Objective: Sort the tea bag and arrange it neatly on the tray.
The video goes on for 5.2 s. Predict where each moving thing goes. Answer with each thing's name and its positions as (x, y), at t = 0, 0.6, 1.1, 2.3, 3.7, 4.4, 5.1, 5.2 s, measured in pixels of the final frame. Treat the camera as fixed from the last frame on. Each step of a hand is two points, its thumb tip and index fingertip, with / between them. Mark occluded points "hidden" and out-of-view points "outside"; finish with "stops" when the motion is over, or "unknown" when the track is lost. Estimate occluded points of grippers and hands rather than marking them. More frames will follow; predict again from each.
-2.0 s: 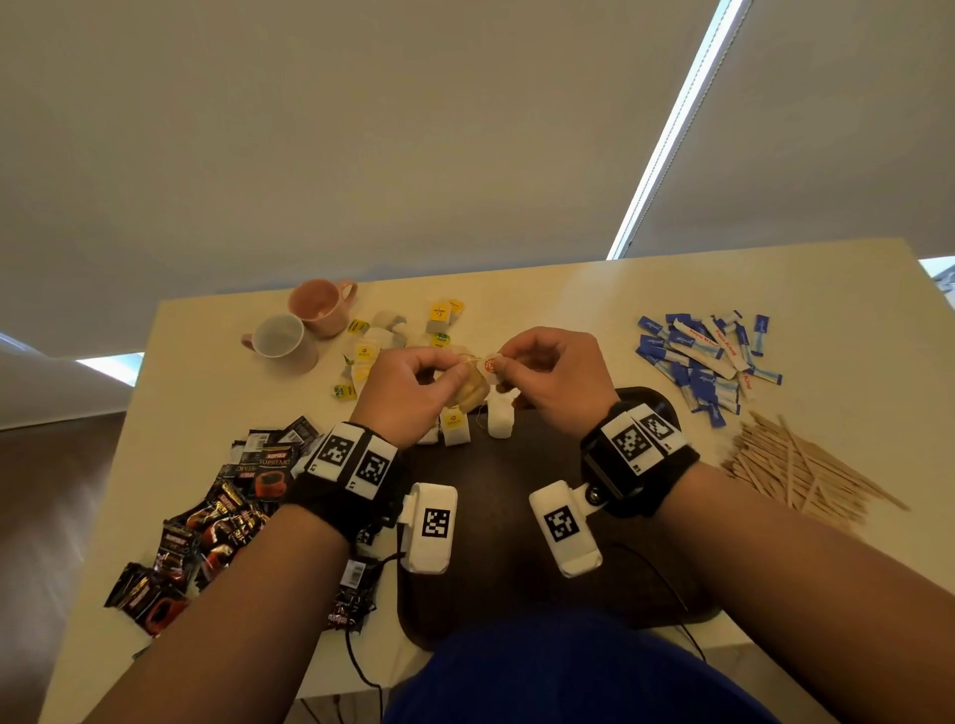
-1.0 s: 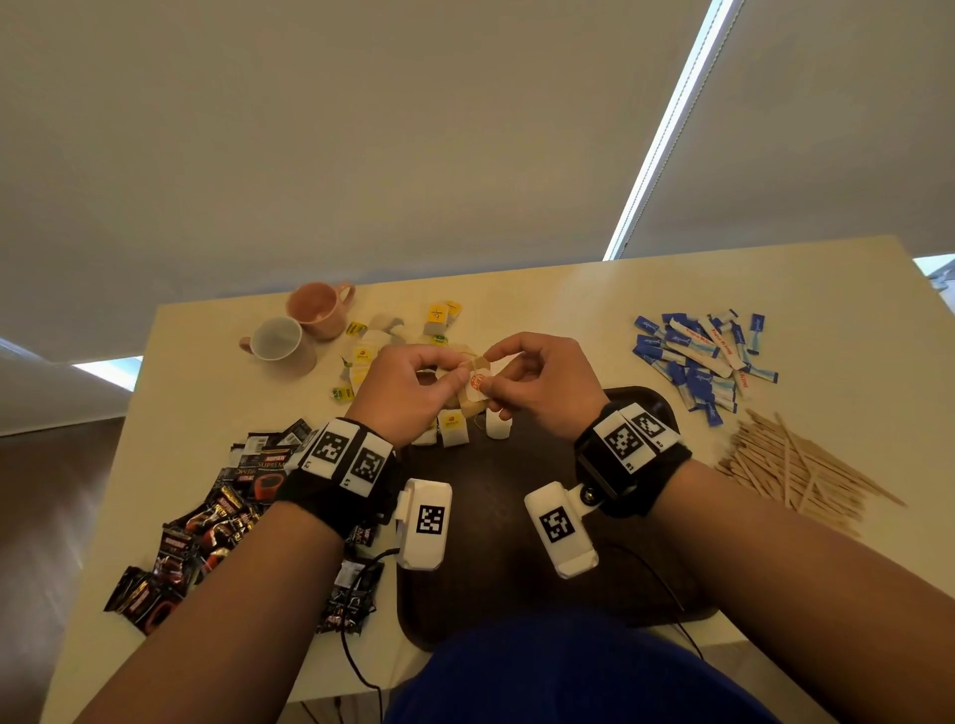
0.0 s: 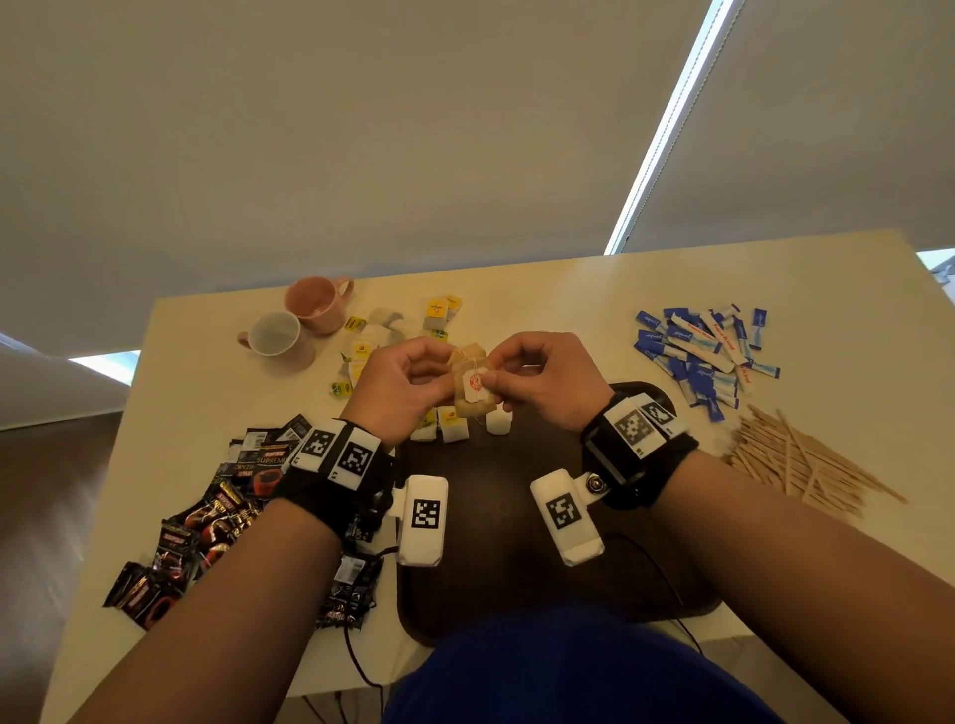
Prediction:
beige tea bag with red tag: (472, 381) (506, 410) (501, 420) (488, 434) stops
bunch of tea bags with yellow tags: hidden hidden hidden (364, 367) (427, 370) (416, 374) (416, 387) (416, 387)
left hand: (465, 379)/(465, 362) (456, 383)/(464, 378) (466, 404)/(472, 400) (372, 392)/(363, 354) (428, 373)/(429, 362) (430, 365)/(441, 354) (442, 397)/(440, 371) (441, 396)/(439, 370)
right hand: (485, 377)/(488, 365) (506, 410)/(513, 404) (501, 418)/(510, 410) (524, 421)/(521, 419) (431, 393)/(438, 367) (426, 416)/(442, 378) (474, 396)/(470, 378) (474, 389)/(468, 383)

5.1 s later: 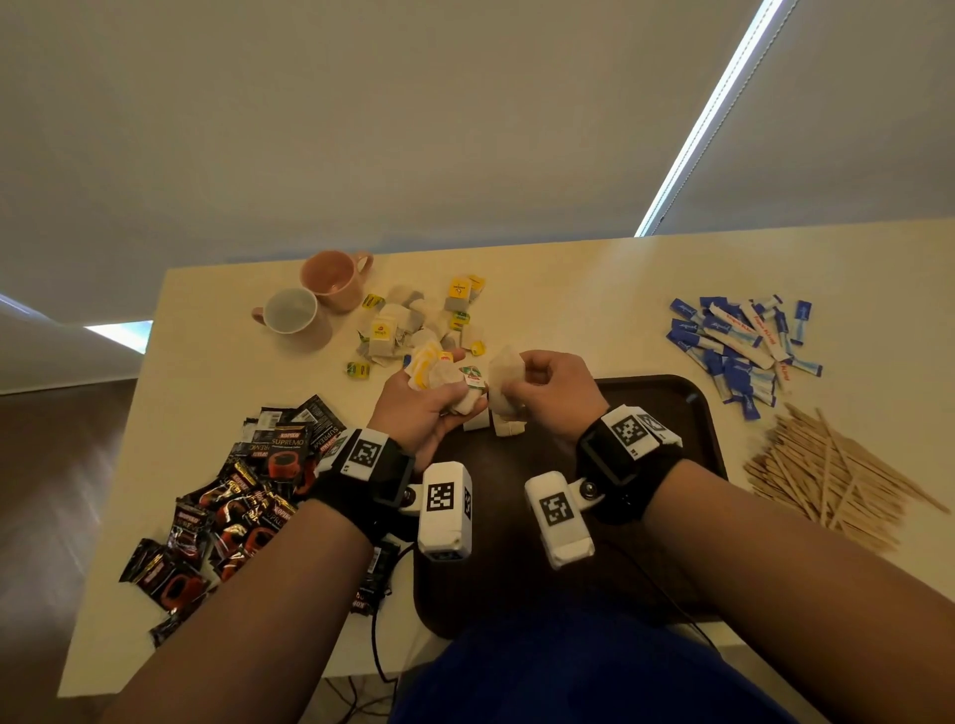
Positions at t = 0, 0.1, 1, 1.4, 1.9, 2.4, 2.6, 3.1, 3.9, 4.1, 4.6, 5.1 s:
bunch of tea bags with yellow tags: (440, 375) (440, 375) (441, 403) (442, 390) (442, 388) (408, 372) (425, 361) (422, 343) (412, 345) (431, 361) (440, 363) (438, 356)
plain white tea bag: (504, 382) (503, 384) (506, 417) (510, 433) stops
tea bag with green tag: hidden hidden hidden hidden (481, 378) (508, 370) (495, 368) (484, 356) (466, 357) (474, 391) (490, 388) (488, 383)
left hand: (468, 388)/(465, 359) (467, 386)/(464, 358) (451, 412)/(465, 384) (444, 381)/(464, 364) (444, 365)/(466, 363) (453, 377)/(447, 368) (471, 368)/(467, 365) (462, 343)/(460, 347) (450, 347)/(448, 350) (467, 372)/(462, 381) (475, 377)/(469, 384) (471, 368)/(469, 372)
right hand: (502, 387)/(498, 369) (502, 381)/(496, 373) (516, 410)/(513, 404) (458, 406)/(469, 388) (485, 391)/(483, 383) (511, 383)/(509, 381) (502, 378)/(498, 378) (487, 409)/(478, 404) (504, 426)/(491, 415) (493, 391)/(486, 386) (502, 360)/(492, 361) (497, 368)/(494, 364)

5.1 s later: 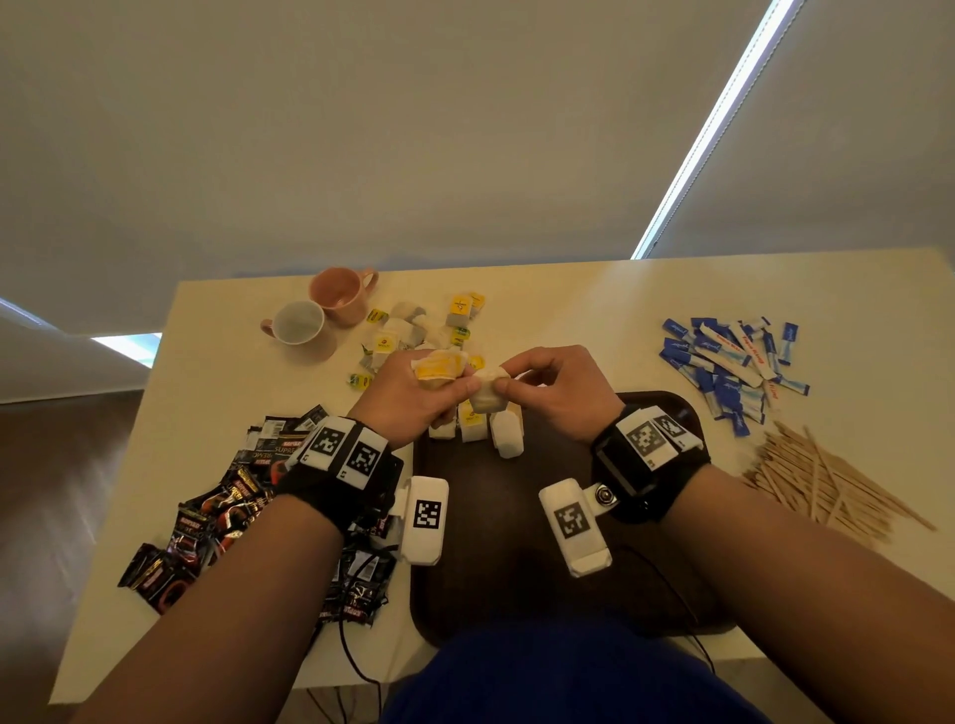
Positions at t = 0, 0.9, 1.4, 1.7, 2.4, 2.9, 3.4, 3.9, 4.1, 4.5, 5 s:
bunch of tea bags with yellow tags: (440, 366) (434, 352) stops
left hand: (472, 377)/(470, 381) (474, 358)/(475, 366) (471, 365)/(466, 374) (468, 366)/(466, 362) (466, 365)/(464, 367) (474, 382)/(470, 374) (471, 378)/(469, 375) (471, 372)/(465, 375) stops
right hand: (497, 378)/(494, 374) (482, 374)/(477, 356) (494, 367)/(487, 366) (489, 373)/(480, 368) (486, 375)/(484, 370) (485, 371)/(486, 364) (491, 368)/(492, 359) (491, 366)/(495, 363) stops

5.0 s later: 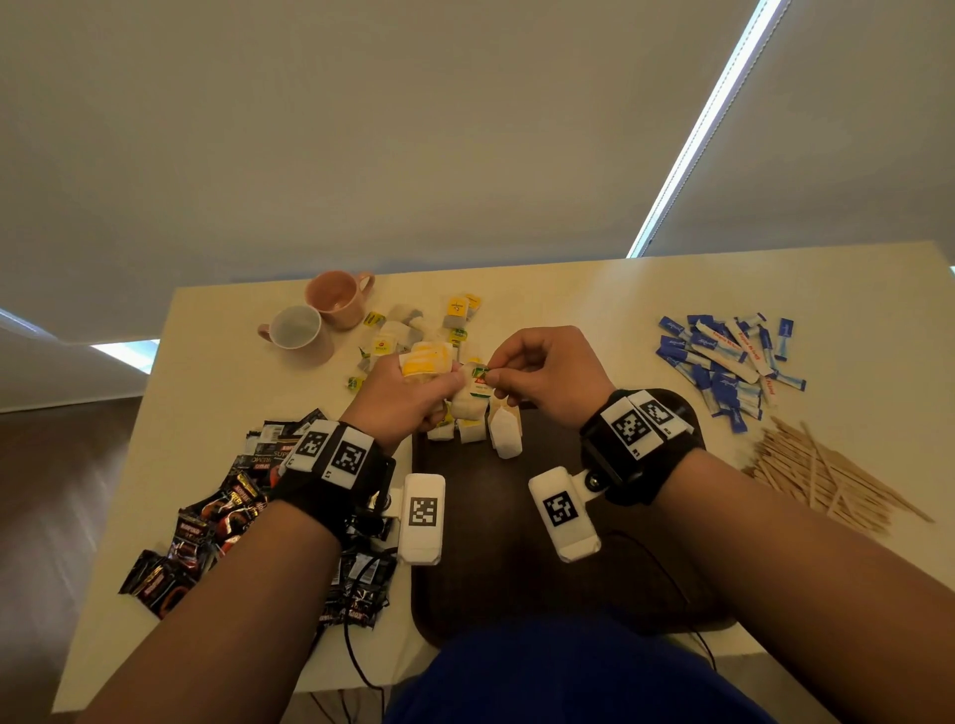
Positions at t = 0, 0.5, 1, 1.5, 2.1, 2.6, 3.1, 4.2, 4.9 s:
bunch of tea bags with yellow tags: (427, 360) (431, 362) (430, 366) (435, 370) (423, 372) (408, 357) (381, 366) (404, 402) (478, 419)
tea bag with green tag: (472, 399) (477, 399) (475, 404) (474, 408) (469, 411) (445, 396) (444, 443) (438, 437) (438, 437)
left hand: (460, 376)/(458, 376) (465, 377)/(460, 379) (465, 384)/(461, 383) (470, 390)/(460, 394) (460, 390)/(456, 389) (445, 371)/(439, 375) (419, 373)/(415, 382) (408, 410)/(434, 397) (492, 420)/(506, 404)
right hand: (488, 375)/(493, 370) (483, 373)/(488, 359) (479, 375)/(485, 370) (475, 377)/(477, 377) (474, 389)/(473, 387) (457, 383)/(459, 380) (449, 435)/(454, 430) (471, 408)/(471, 411) (498, 409)/(494, 405)

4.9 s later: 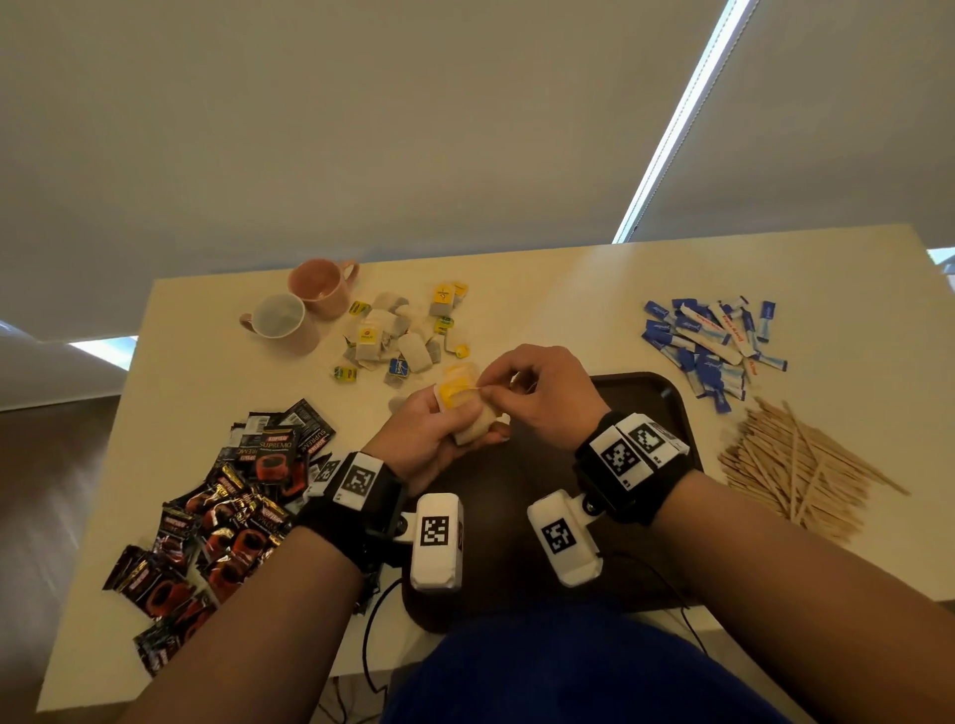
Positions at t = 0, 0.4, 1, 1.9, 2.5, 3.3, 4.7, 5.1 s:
bunch of tea bags with yellow tags: (464, 402) (440, 380) (389, 357) (436, 341) (436, 319) (413, 299) (429, 334) (447, 339)
tea bag with yellow tag: hidden (507, 371) (529, 350) (499, 352) (500, 340) (474, 313) (503, 369) (502, 380)
left hand: (478, 402)/(493, 386) (454, 369)/(475, 369) (428, 351)/(424, 363) (480, 338)/(484, 345) (479, 318)/(475, 325) (457, 294)/(451, 300) (477, 338)/(491, 323) (498, 365)/(494, 357)
right hand: (484, 391)/(480, 387) (525, 359)/(520, 356) (544, 337)/(543, 335) (495, 370)/(494, 368) (469, 383)/(490, 327) (495, 418)/(496, 403) (503, 355)/(493, 354) (496, 367)/(489, 363)

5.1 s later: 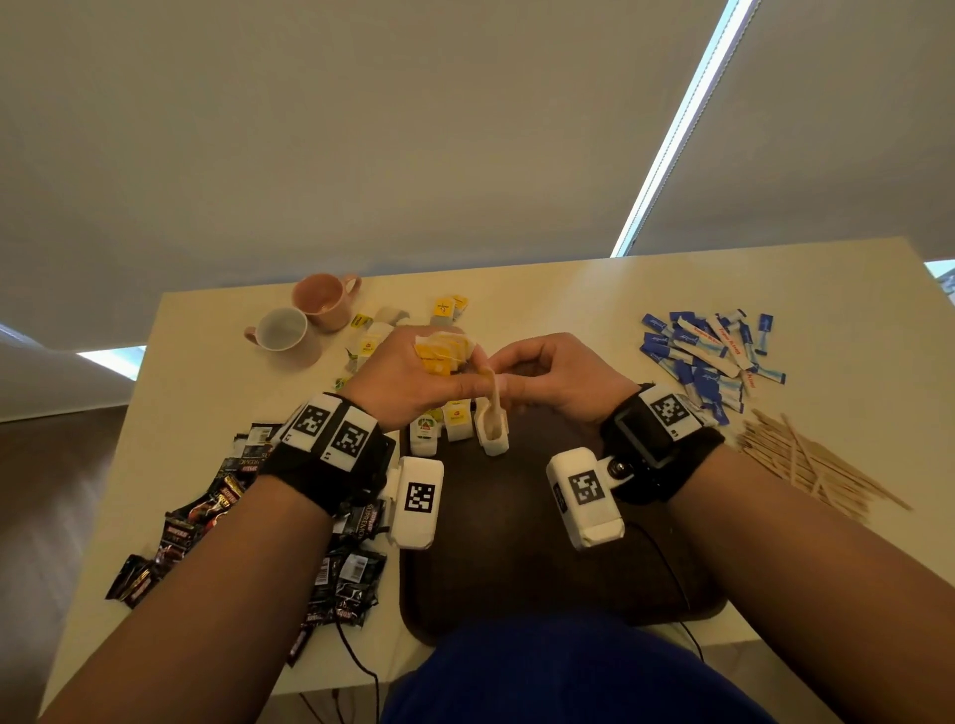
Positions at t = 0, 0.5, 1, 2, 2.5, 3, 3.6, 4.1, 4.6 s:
bunch of tea bags with yellow tags: (442, 354) (427, 347) (404, 382) (393, 392) (409, 397) (418, 407) (435, 411) (461, 462) (462, 456)
tea bag with yellow tag: (491, 396) (478, 382) (444, 414) (442, 410) (443, 418) stops
left hand: (492, 379)/(488, 372) (478, 362)/(465, 363) (450, 397)/(438, 398) (432, 402)/(423, 403) (416, 412)/(435, 397) (433, 425)/(441, 405) (434, 434)/(436, 401) (409, 433)/(424, 413) (448, 466)/(449, 463)
right hand: (490, 381)/(484, 377) (485, 373)/(480, 363) (457, 410)/(459, 409) (463, 420)/(458, 415) (476, 399)/(466, 393) (424, 401)/(425, 393) (442, 403)/(438, 398) (468, 455)/(459, 441) (466, 450)/(477, 421)

